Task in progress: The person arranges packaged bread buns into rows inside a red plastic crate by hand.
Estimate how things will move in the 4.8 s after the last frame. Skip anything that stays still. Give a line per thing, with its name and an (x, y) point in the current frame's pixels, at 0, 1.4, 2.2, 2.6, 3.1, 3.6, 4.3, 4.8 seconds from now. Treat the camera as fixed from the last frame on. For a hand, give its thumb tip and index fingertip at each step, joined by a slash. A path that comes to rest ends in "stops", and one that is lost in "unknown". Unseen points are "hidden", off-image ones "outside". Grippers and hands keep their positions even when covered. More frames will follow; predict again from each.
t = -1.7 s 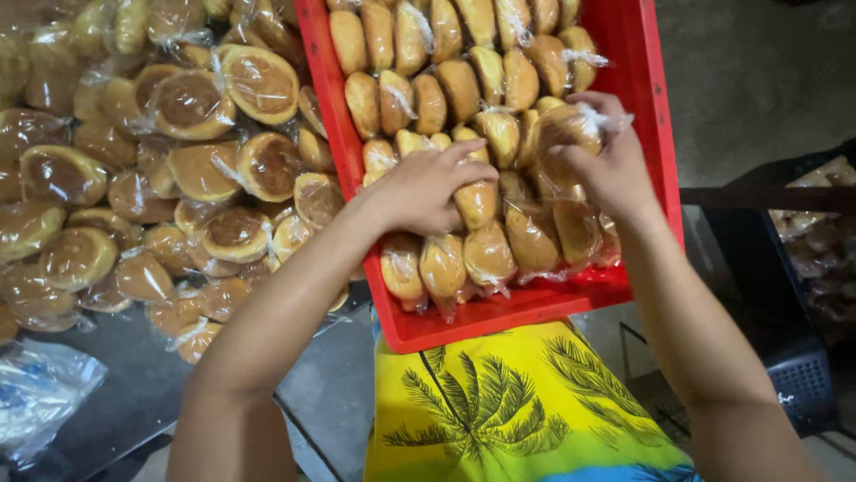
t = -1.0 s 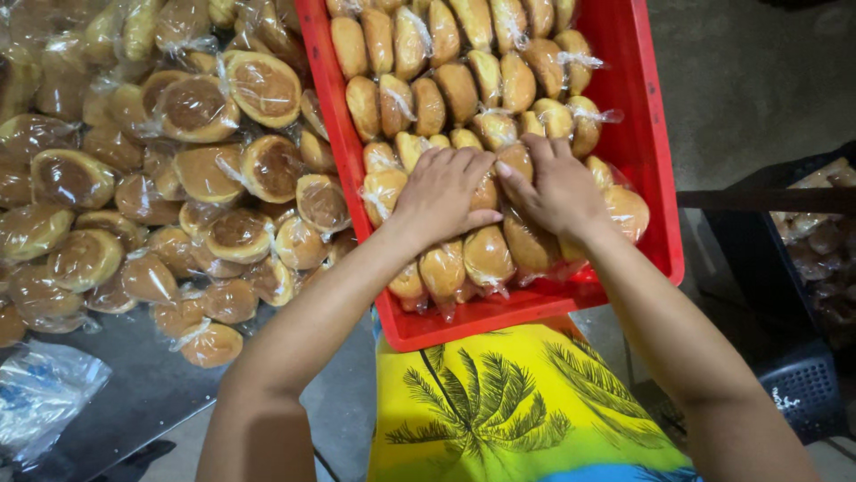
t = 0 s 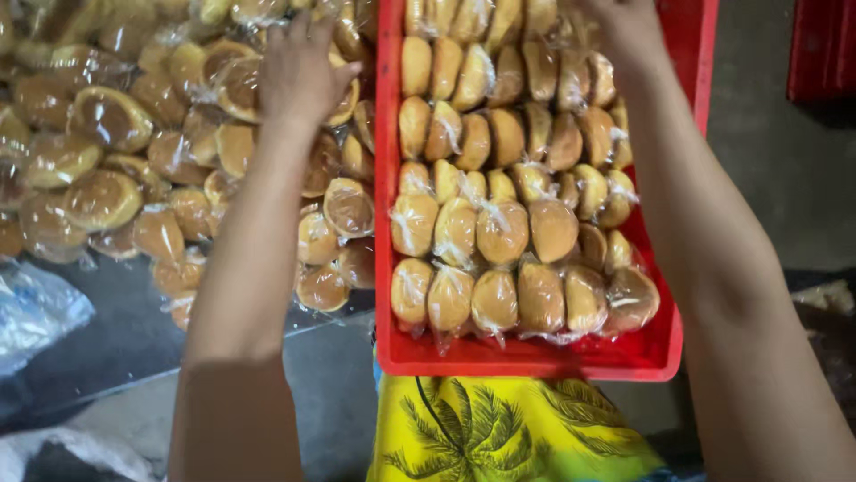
wrapped round bun: hidden (681, 228) hidden hidden hidden (602, 254) stops
wrapped round bun: (267, 228) (267, 228) (267, 228) (267, 228) (267, 228) (271, 229) (173, 198) (437, 127)
wrapped round bun: (349, 208) (349, 208) (349, 208) (349, 208) (349, 208) (349, 208) (349, 228) (577, 185)
left hand: (362, 73)/(325, 17) (608, 265)/(646, 194) (521, 251)/(511, 208) (505, 296)/(493, 232) (498, 292)/(481, 224) (295, 267)/(286, 226) (146, 222)/(133, 164) (487, 158)/(477, 127)
right hand: outside (655, 224)/(693, 201) (573, 227)/(598, 196) (574, 220)/(600, 193) (522, 248)/(544, 202) (379, 248)/(386, 213) (364, 237)/(348, 159) (578, 205)/(592, 146)

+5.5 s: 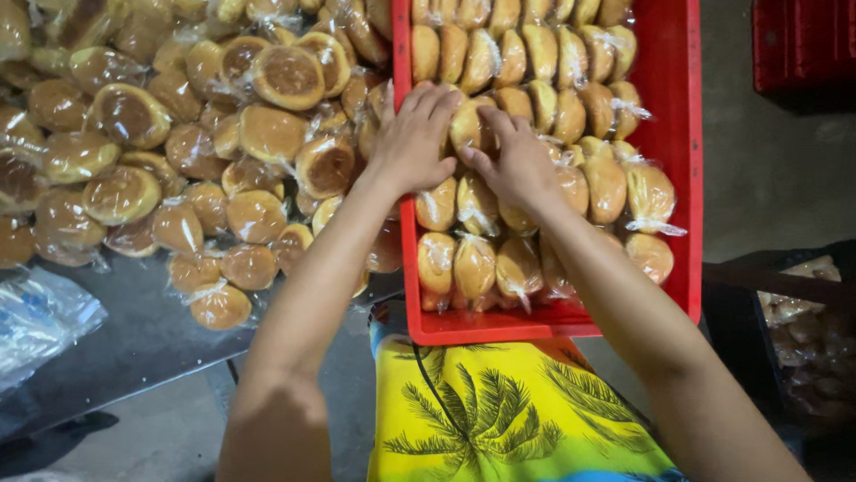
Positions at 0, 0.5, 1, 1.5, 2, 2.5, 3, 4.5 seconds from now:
wrapped round bun: (472, 127) (495, 133) stops
wrapped round bun: (221, 307) (221, 307) (238, 307) (318, 218) (552, 124) (549, 128) stops
wrapped round bun: (326, 165) (326, 165) (323, 161) (438, 202) (618, 112) (584, 116) (576, 139) (576, 139)
wrapped round bun: (292, 246) (292, 246) (292, 246) (292, 246) (292, 246) (292, 246) (314, 255) (612, 81)
wrapped round bun: hidden (353, 220) (353, 220) (353, 220) (353, 220) (353, 220) (365, 222) (604, 275)
left hand: (449, 167)/(451, 98) (239, 254)/(210, 231) (270, 309)/(208, 306) (338, 237)/(286, 194) (564, 152)/(563, 97) (553, 167)/(556, 89) (330, 274)/(308, 232) (609, 126)/(592, 42)
right hand: (465, 154)/(484, 108) (383, 171)/(356, 130) (339, 192)/(335, 141) (455, 193)/(442, 152) (606, 114)/(627, 87) (564, 129)/(600, 95) (354, 246)/(329, 226) (667, 256)/(622, 219)

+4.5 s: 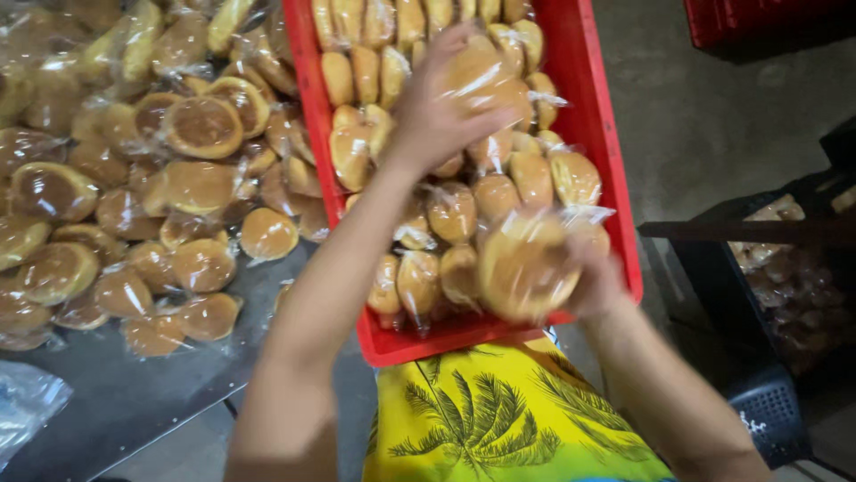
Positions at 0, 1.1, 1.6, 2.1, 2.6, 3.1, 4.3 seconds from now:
wrapped round bun: (479, 83) (491, 123) (502, 123) (514, 124) (528, 125) stops
wrapped round bun: (528, 268) (552, 107) (592, 113) stops
wrapped round bun: (267, 233) (267, 233) (267, 233) (267, 233) (241, 273) (227, 286) (384, 94)
wrapped round bun: hidden hidden hidden hidden (261, 246) (233, 238) (418, 75)
left hand: (499, 123)/(463, 45) (514, 150)/(474, 97) (436, 134)/(404, 110) (388, 168)/(351, 134) (254, 297)/(208, 264) (214, 311)/(212, 246) (409, 123)/(384, 51)
right hand: (572, 243)/(535, 211) (504, 117)/(516, 95) (483, 128)/(495, 96) (466, 123)/(487, 91) (293, 267)/(262, 233) (270, 254)/(256, 199) (423, 76)/(439, 60)

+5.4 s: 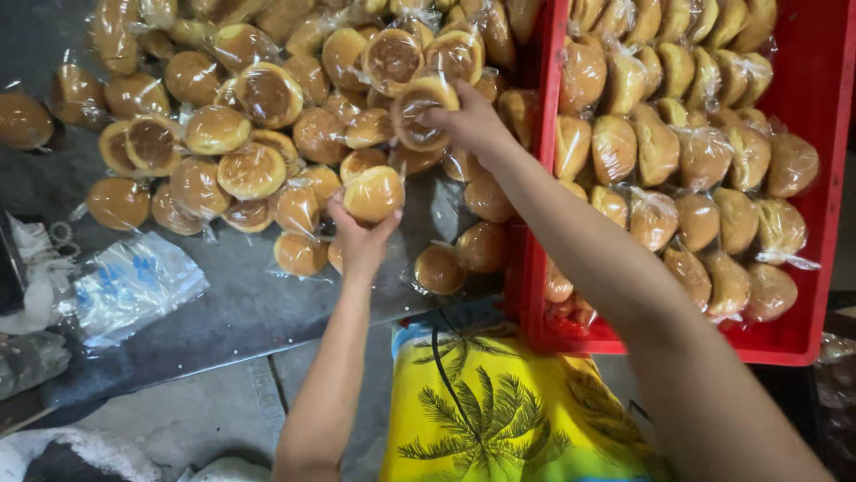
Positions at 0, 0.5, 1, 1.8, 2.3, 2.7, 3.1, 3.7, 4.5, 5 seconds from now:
wrapped round bun: (373, 193) (503, 246) (640, 252) (660, 85) (653, 76) stops
wrapped round bun: (424, 114) (548, 258) (708, 263) (715, 75) (714, 76) (714, 77) (714, 77) (714, 77) hidden hidden
wrapped round bun: (370, 129) (366, 123) (407, 73) (599, 72) (706, 71) (762, 72) (762, 72) (762, 72) hidden hidden
wrapped round bun: hidden (406, 147) (406, 147) (406, 147) (406, 147) (419, 148) (548, 181) (746, 80) (782, 99) (772, 98)
wrapped round bun: (361, 166) (361, 166) (361, 166) (361, 166) (361, 166) (370, 176) (380, 185) (440, 170) (806, 210) outside
left hand: (401, 211)/(355, 182) (379, 170)/(375, 117) (395, 114)/(396, 46) (659, 120)/(682, 48) (557, 148)/(558, 117) (425, 148)/(400, 122) (396, 184)/(382, 143) (451, 162)/(454, 143) (785, 121)/(801, 67) (754, 131)/(770, 80)
right hand: (422, 115)/(428, 91) (571, 247)/(528, 238) (744, 262)/(690, 230) (685, 101)/(731, 56) (669, 92)/(715, 51) (473, 170)/(494, 116) (540, 190)/(531, 145) (760, 72)/(787, 61) (817, 204)/(838, 191) (850, 91)/outside

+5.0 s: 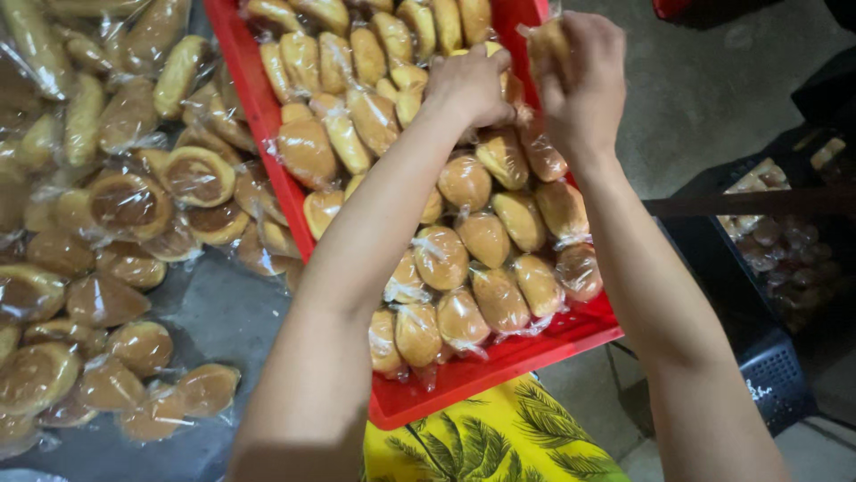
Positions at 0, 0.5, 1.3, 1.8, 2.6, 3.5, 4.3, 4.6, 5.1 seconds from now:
wrapped round bun: (506, 83) (489, 85) hidden hidden (487, 83) stops
wrapped round bun: (551, 56) (517, 73) hidden hidden (523, 73) stops
wrapped round bun: (303, 382) (303, 382) (303, 382) (303, 382) (303, 382) (303, 382) (303, 382) (303, 382) (283, 383)
left hand: (510, 119)/(502, 61) (484, 90)/(460, 36) (409, 106)/(374, 83) (426, 108)/(390, 71) (361, 114)/(327, 116) (443, 89)/(419, 94) (282, 257)/(265, 226) (208, 369)/(185, 342) (155, 430)/(110, 434)
right hand: (547, 62)/(568, 27) (534, 62)/(539, 53) (431, 73)/(469, 60) (442, 73)/(476, 66) (378, 104)/(404, 86) (453, 76)/(470, 71) (385, 176)/(397, 118) (284, 311)/(281, 285) (304, 400)/(276, 385)

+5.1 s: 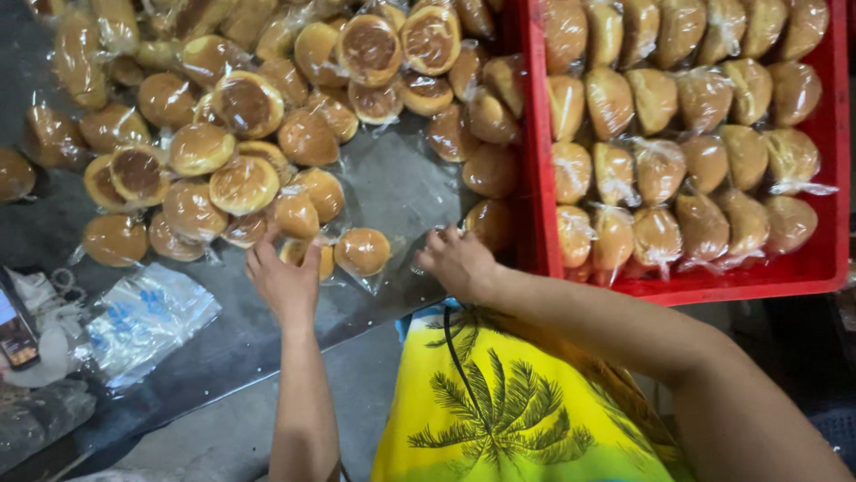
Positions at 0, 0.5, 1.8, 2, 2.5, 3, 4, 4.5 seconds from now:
wrapped round bun: (435, 250) (436, 240) outside outside outside outside stops
wrapped round bun: (431, 40) (431, 40) (431, 40) (431, 40) (426, 42) (422, 43) (627, 14) outside
wrapped round bun: (369, 50) (369, 50) (369, 50) (369, 50) (369, 50) (381, 79) outside outside
wrapped round bun: hidden hidden hidden hidden hidden hidden (386, 72) outside
left hand: (316, 245)/(281, 232) (341, 262)/(315, 254) outside (587, 4)/outside outside (403, 104)/(370, 52) (409, 100)/(396, 37) outside
right hand: (446, 273)/(423, 252) (438, 246)/(439, 210) outside outside outside (435, 45)/outside outside outside

